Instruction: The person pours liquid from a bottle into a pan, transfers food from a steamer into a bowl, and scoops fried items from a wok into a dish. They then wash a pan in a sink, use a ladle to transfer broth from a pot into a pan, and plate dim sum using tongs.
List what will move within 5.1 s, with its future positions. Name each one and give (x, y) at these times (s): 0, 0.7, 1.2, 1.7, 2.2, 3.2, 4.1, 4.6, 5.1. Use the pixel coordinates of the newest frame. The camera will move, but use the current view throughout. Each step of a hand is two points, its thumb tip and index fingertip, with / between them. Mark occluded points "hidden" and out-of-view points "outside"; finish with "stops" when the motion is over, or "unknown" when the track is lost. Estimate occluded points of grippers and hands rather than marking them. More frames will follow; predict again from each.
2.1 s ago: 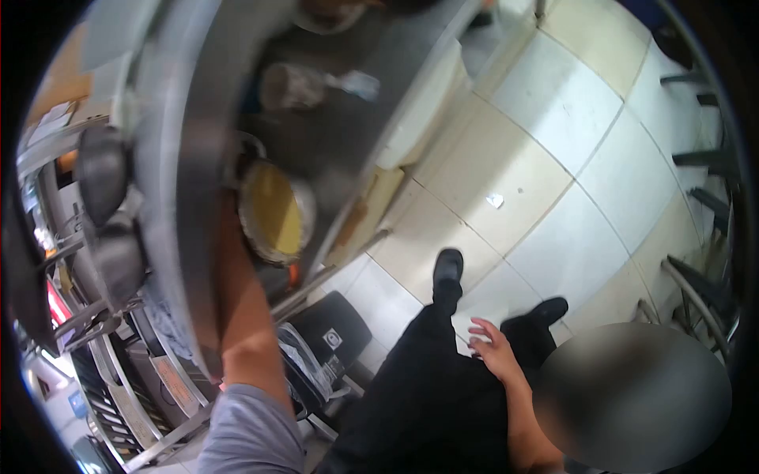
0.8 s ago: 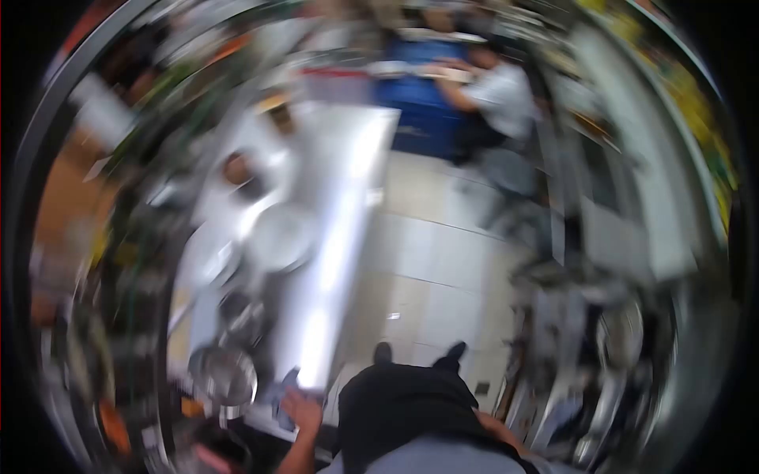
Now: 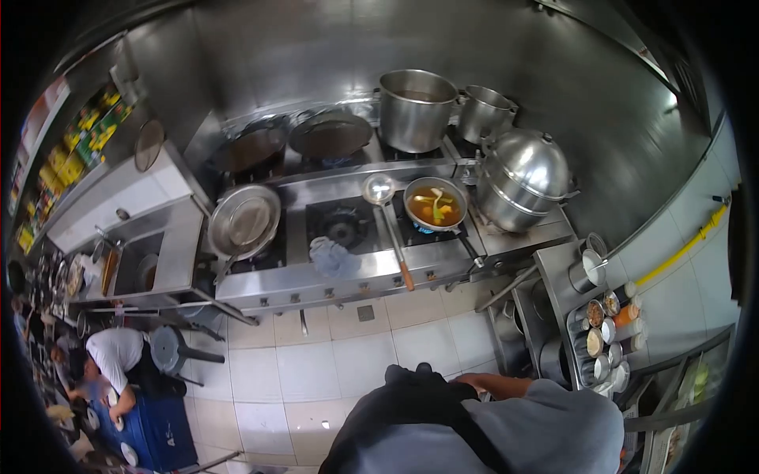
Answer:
metal tongs: hidden hidden hidden hidden outside (399, 435) (417, 362) (527, 164) (537, 163)
domed steel steamer lid: (529, 165) (529, 165) (529, 165) hidden hidden hidden (537, 163) (551, 140) (560, 132)
left hand: (338, 419)/(333, 414) (377, 366)/(377, 364) (344, 374)/(343, 371) outside outside (457, 459)/(444, 456) (437, 359)/(437, 368) (525, 170)/(514, 163) (535, 163)/(527, 157)
right hand: (446, 385)/(446, 394) (474, 256)/(473, 256) (458, 264)/(457, 263) (454, 263)/(448, 267) (435, 312)/(434, 313) (403, 437)/(396, 442) (544, 135)/(544, 131) (570, 119)/(568, 119) (576, 117)/(576, 121)

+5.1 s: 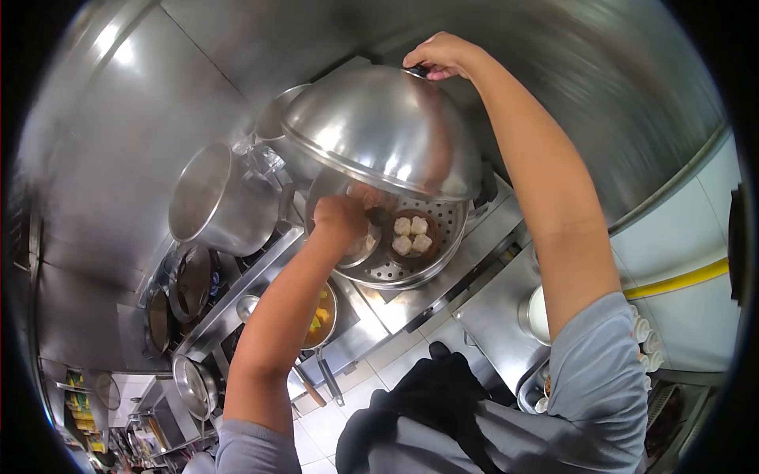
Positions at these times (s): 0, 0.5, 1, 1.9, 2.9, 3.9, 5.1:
metal tongs: (375, 216) (387, 205) (237, 351) outside outside (274, 326) hidden
domed steel steamer lid: (383, 130) (389, 124) (359, 213) (279, 473) (279, 473) (320, 238) (375, 126)
bamboo basket of dumplings: (413, 238) (424, 217) (280, 355) outside outside hidden hidden
left hand: (365, 224)/(351, 216) (378, 214)/(360, 203) (235, 366)/(215, 372) outside outside (274, 347)/(257, 347) (328, 190)/(323, 179)
right hand: (405, 63)/(415, 66) (418, 60)/(427, 63) (359, 139)/(363, 129) outside (354, 370)/(353, 364) (364, 128)/(371, 120) (407, 62)/(415, 67)

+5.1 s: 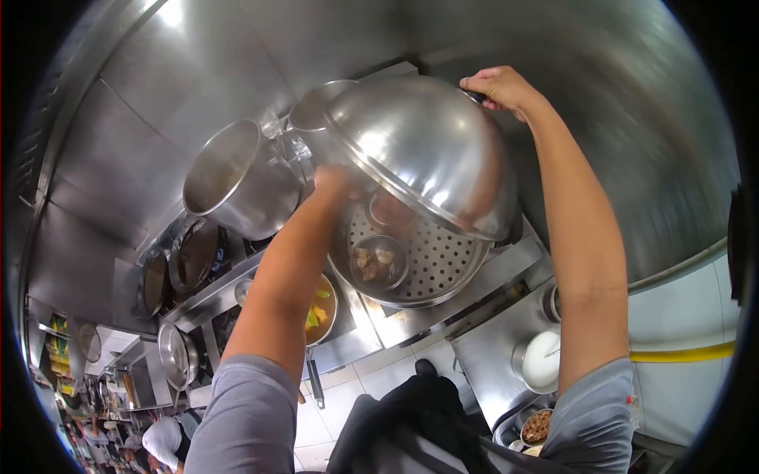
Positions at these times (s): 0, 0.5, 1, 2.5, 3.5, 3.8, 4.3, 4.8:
metal tongs: hidden hidden (175, 352) outside outside outside outside outside
domed steel steamer lid: (425, 152) (427, 149) (356, 263) hidden hidden hidden hidden hidden
bamboo basket of red-orange food: (390, 210) (377, 189) (229, 334) outside outside outside stops
left hand: (353, 196)/(350, 183) (324, 182)/(314, 170) (164, 363)/(151, 364) outside outside outside outside outside
right hand: (462, 84)/(469, 91) (473, 83)/(479, 91) (388, 165)/(400, 152) outside outside outside outside outside

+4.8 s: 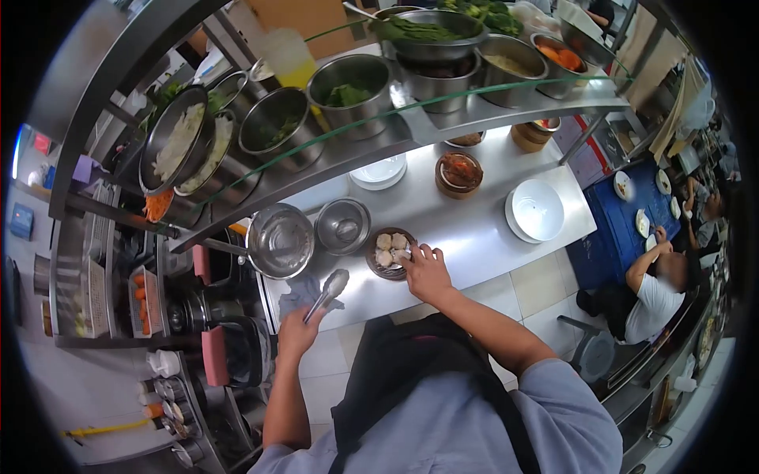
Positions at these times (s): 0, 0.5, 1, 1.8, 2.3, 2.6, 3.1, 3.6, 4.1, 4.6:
metal tongs: (326, 296) (357, 292) (448, 278) (489, 282) (210, 313) (139, 294) hidden hidden hidden hidden
bamboo basket of dumplings: (391, 252) (393, 252) (393, 252) (416, 223) stops
left hand: (323, 311)/(314, 314) (354, 305)/(340, 310) (433, 291)/(429, 284) (421, 245)/(403, 232) (229, 297)/(237, 300) (132, 281)/(148, 276) (178, 275)/(193, 252) (325, 324)/(330, 307) (356, 363)/(359, 357) (459, 399)/(459, 396)
right hand: (412, 272)/(404, 259) (425, 267)/(426, 260) (436, 277)/(429, 275) (487, 269)/(479, 274) (399, 294)/(399, 281) (334, 319)/(335, 301) (330, 310)/(336, 309) (391, 378)/(403, 368) (365, 458)/(364, 456) (379, 465)/(379, 464)

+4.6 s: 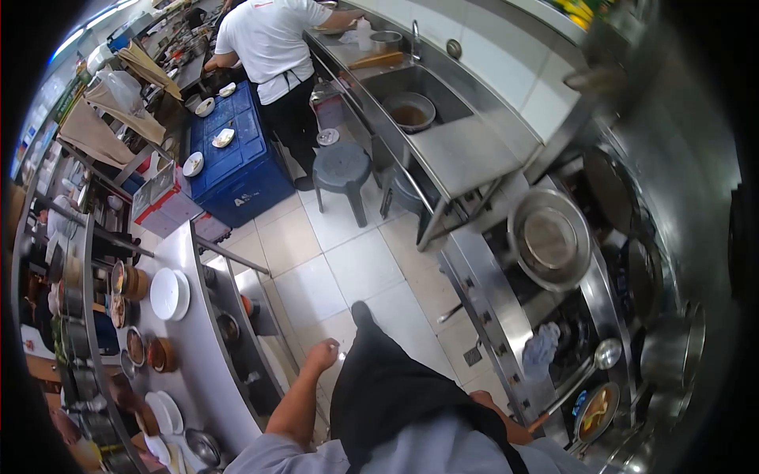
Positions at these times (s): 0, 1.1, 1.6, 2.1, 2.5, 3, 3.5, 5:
bamboo wok brush: (377, 60) (377, 60) (377, 60) (395, 69) (404, 92) (414, 103) (404, 97) (421, 92)
grey frying pan with black handle: (408, 114) (408, 114) (408, 114) (411, 120) (408, 106) (409, 103) (401, 94) (426, 93)
left hand: (336, 348)/(337, 346) (304, 179)/(305, 181) (354, 60)/(357, 55) (375, 68)/(385, 61) (395, 93)/(401, 95) (404, 94)/(408, 95) (404, 94)/(403, 96) (418, 79)/(420, 79)
right hand: (468, 396)/(467, 395) (404, 61)/(416, 53) (406, 60)/(409, 58) (402, 137)/(407, 147) (406, 114)/(406, 126) (406, 112)/(406, 124) (398, 101)/(399, 107) (408, 102)/(418, 105)

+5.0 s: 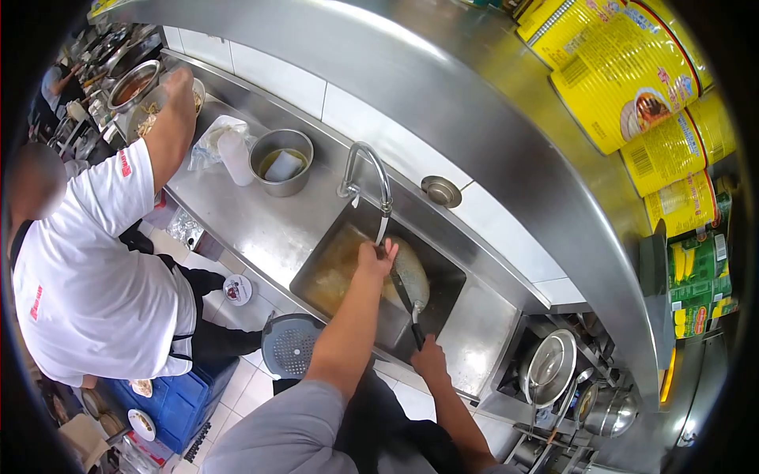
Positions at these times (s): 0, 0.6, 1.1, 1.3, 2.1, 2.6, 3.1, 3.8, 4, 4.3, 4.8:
bamboo wok brush: (378, 251) (366, 267) (358, 285) (351, 251) (353, 257) (358, 283) (349, 270) (306, 235) (285, 224) (289, 221) (284, 227)
grey frying pan with black handle: (403, 276) (369, 272) (366, 262) (371, 270) (370, 275) (373, 271) (371, 273) (381, 251) (380, 225) (381, 236) (384, 273)
left hand: (372, 240)/(377, 241) (350, 280)/(341, 268) (356, 310)/(353, 307) (341, 264)/(338, 255) (354, 279)/(346, 272) (347, 291)/(342, 287) (342, 289)/(339, 280) (284, 275)/(285, 250) (266, 268)/(267, 245) (274, 259)/(276, 230) (396, 239)/(401, 239)
right hand: (416, 351)/(426, 342) (393, 332)/(401, 337) (394, 319)/(402, 328) (395, 322)/(402, 341) (395, 323)/(403, 347) (400, 320)/(412, 346) (399, 322)/(412, 346) (402, 260)/(394, 259) (386, 218)/(384, 212) (386, 246)/(389, 251) (405, 344)/(412, 333)

